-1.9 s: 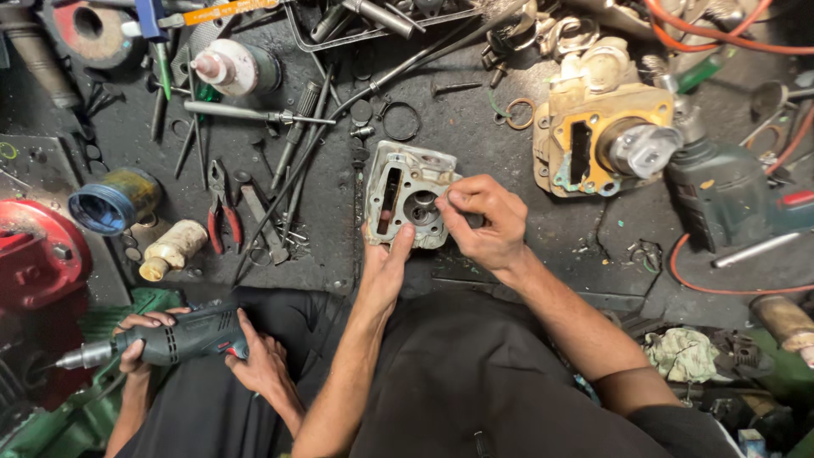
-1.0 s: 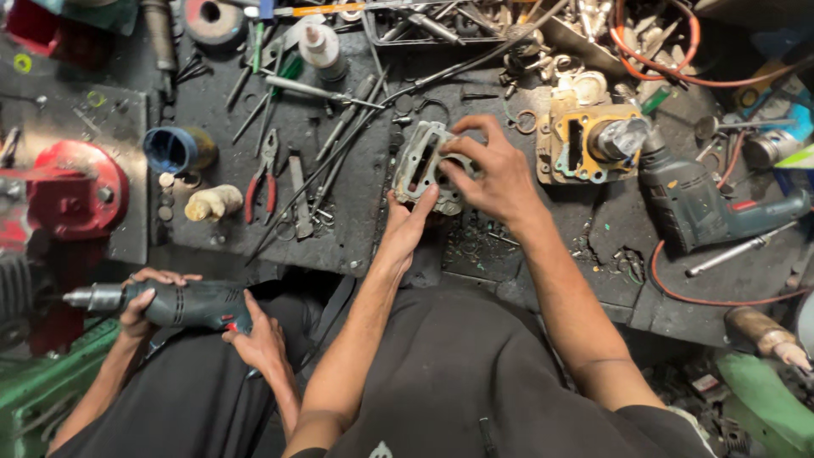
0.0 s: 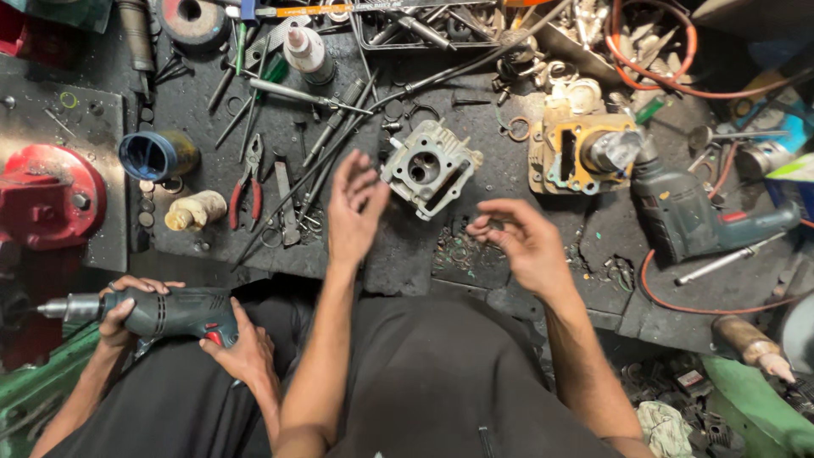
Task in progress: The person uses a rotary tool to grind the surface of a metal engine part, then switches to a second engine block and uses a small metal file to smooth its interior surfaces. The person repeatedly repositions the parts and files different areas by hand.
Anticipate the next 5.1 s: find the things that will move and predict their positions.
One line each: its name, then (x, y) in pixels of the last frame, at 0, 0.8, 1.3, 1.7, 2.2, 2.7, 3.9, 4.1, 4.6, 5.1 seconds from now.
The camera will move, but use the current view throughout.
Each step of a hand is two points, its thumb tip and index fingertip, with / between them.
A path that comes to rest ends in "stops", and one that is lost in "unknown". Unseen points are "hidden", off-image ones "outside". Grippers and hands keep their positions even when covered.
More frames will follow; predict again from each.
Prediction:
gray aluminum cylinder head: (431, 169) (425, 201) (445, 186) (449, 193) (448, 186) (447, 185) (448, 185) (448, 184) (451, 185) (449, 177)
steel engine valve: (483, 228) (430, 195) (439, 197) (437, 199) (439, 196) (437, 199) (440, 199) (440, 198) (442, 200) (445, 190)
left hand: (388, 186)/(355, 148) (388, 223)/(384, 198) (411, 222)/(405, 207) (414, 223)/(401, 208) (419, 215)/(399, 194) (421, 212)/(399, 196) (423, 212)/(401, 201) (424, 212)/(402, 199) (427, 212)/(405, 200) (422, 202)/(405, 191)
right hand: (491, 231)/(485, 207) (431, 201)/(447, 197) (441, 224)/(446, 202) (451, 236)/(456, 198) (444, 218)/(446, 191) (442, 215)/(442, 191) (443, 209)/(446, 189) (445, 209)/(447, 190) (451, 212)/(453, 194) (449, 206)/(456, 183)

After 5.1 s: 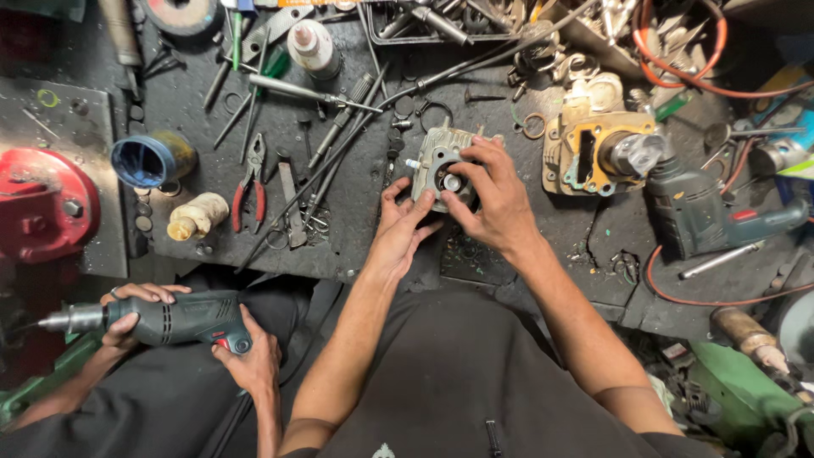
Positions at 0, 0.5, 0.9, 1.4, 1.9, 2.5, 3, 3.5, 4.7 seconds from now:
gray aluminum cylinder head: (455, 169) (454, 158) (447, 175) (440, 182) (447, 170) (448, 162) (451, 160) (450, 159) (451, 148)
steel engine valve: (452, 183) (454, 182) (457, 181) (438, 192) (439, 187) (444, 177) (445, 175) (445, 174) (738, 135)
left hand: (427, 195)/(409, 182) (425, 178)/(407, 167) (417, 197)/(398, 177) (407, 205)/(393, 189) (413, 194)/(401, 182) (421, 182)/(410, 174) (426, 180)/(409, 171) (425, 180)/(407, 170) (429, 164)/(389, 139)
right hand: (456, 200)/(463, 177) (739, 176)/(810, 145) (478, 180)/(493, 181) (454, 211)/(447, 193) (447, 208)/(447, 186) (449, 187)/(454, 170) (448, 185)/(455, 171) (448, 186)/(454, 168) (765, 110)/(757, 86)

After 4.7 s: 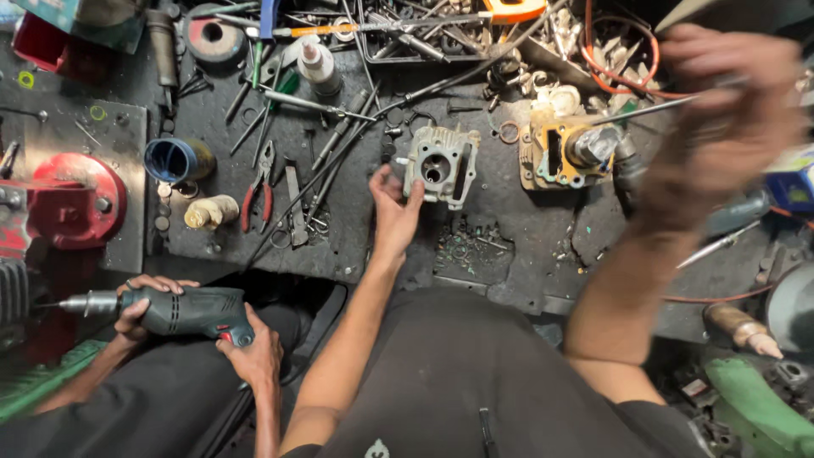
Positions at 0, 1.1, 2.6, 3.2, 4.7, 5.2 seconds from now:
gray aluminum cylinder head: (441, 165) (424, 150) (410, 206) (384, 170) hidden (320, 151)
left hand: (422, 179)/(386, 161) (451, 57)/(439, 36) (401, 183)/(380, 162) (387, 159)/(355, 122) unknown
right hand: (675, 82)/(667, 65) (516, 224)/(518, 198) (471, 216)/(463, 200) (679, 104)/(693, 90) (757, 393)/(750, 390) outside

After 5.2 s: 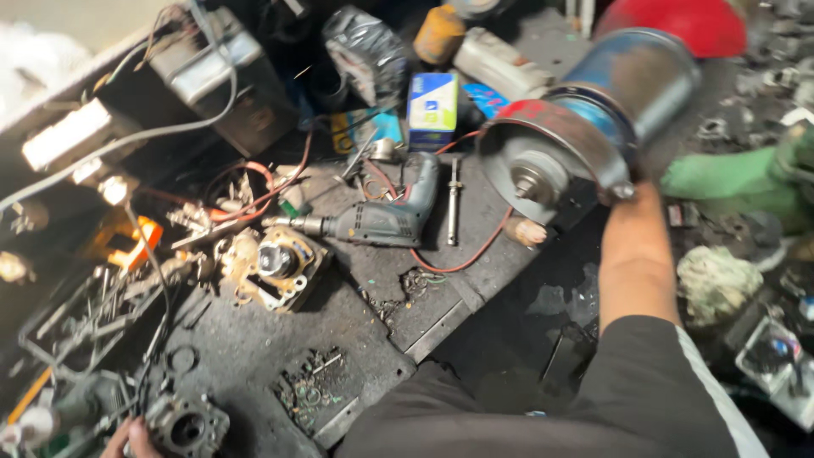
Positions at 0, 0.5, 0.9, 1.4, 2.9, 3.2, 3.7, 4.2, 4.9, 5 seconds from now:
gray aluminum cylinder head: (184, 426) (196, 437) (221, 415) (226, 403) (239, 392) (243, 386) (243, 384) (244, 384) (237, 388) (237, 386)
left hand: (134, 425)/(133, 420) (150, 434)/(146, 429) (178, 411)/(174, 406) (196, 394)/(170, 397) (212, 375)/(201, 372) (216, 369)/(206, 367) (213, 369)/(204, 367) (215, 366)/(206, 364) (208, 371)/(190, 371) (209, 369)/(182, 372)
right hand: (601, 117)/(603, 115) (615, 119)/(611, 119) (542, 305)/(535, 310) (408, 362)/(397, 349) (282, 363)/(266, 356) (288, 355)/(284, 353) (281, 360)/(276, 356) (287, 349)/(283, 353) (276, 359)/(270, 357) (278, 360)/(272, 361)

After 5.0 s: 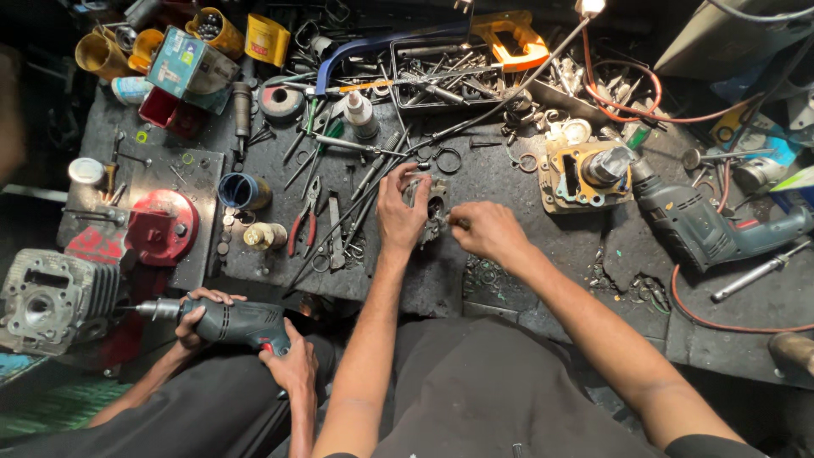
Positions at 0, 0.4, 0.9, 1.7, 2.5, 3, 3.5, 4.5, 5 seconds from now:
gray aluminum cylinder head: (429, 210) (429, 209) (431, 211) (440, 190) (431, 199) stops
small metal file: (449, 216) (450, 215) (470, 189) (466, 186) (464, 193) (461, 200) (466, 196) (460, 205) (460, 202)
left hand: (428, 181)/(412, 164) (427, 181)/(416, 166) (429, 181)/(419, 168) (467, 146)/(465, 138) (466, 165)/(468, 151) stops
right hand: (457, 223)/(450, 219) (459, 216)/(453, 215) (467, 203)/(471, 201) (464, 190)/(466, 182) (463, 201)/(465, 197) (468, 201)/(468, 197) (465, 203)/(467, 198) (466, 204)/(465, 201) (459, 211)/(461, 206)

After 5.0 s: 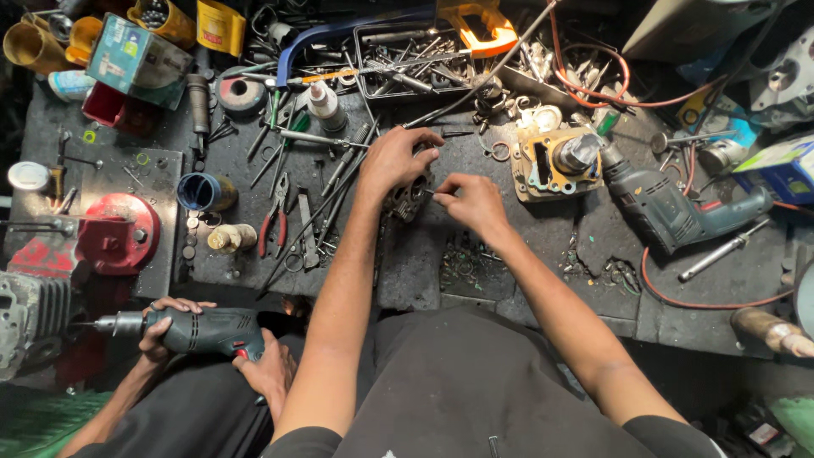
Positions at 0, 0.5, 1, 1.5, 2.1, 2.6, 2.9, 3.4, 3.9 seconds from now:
small metal file: (436, 192) (429, 202) (423, 205) (441, 207) (436, 199) (429, 206) (427, 207) (431, 205) (424, 209)
right hand: (435, 201)/(438, 196) (429, 207)/(432, 201) (434, 226)/(433, 217) (448, 216)/(438, 201) (444, 213)/(438, 201) (437, 217)/(432, 203) (437, 218)/(432, 206) (430, 215)/(428, 202) (429, 216)/(425, 202)

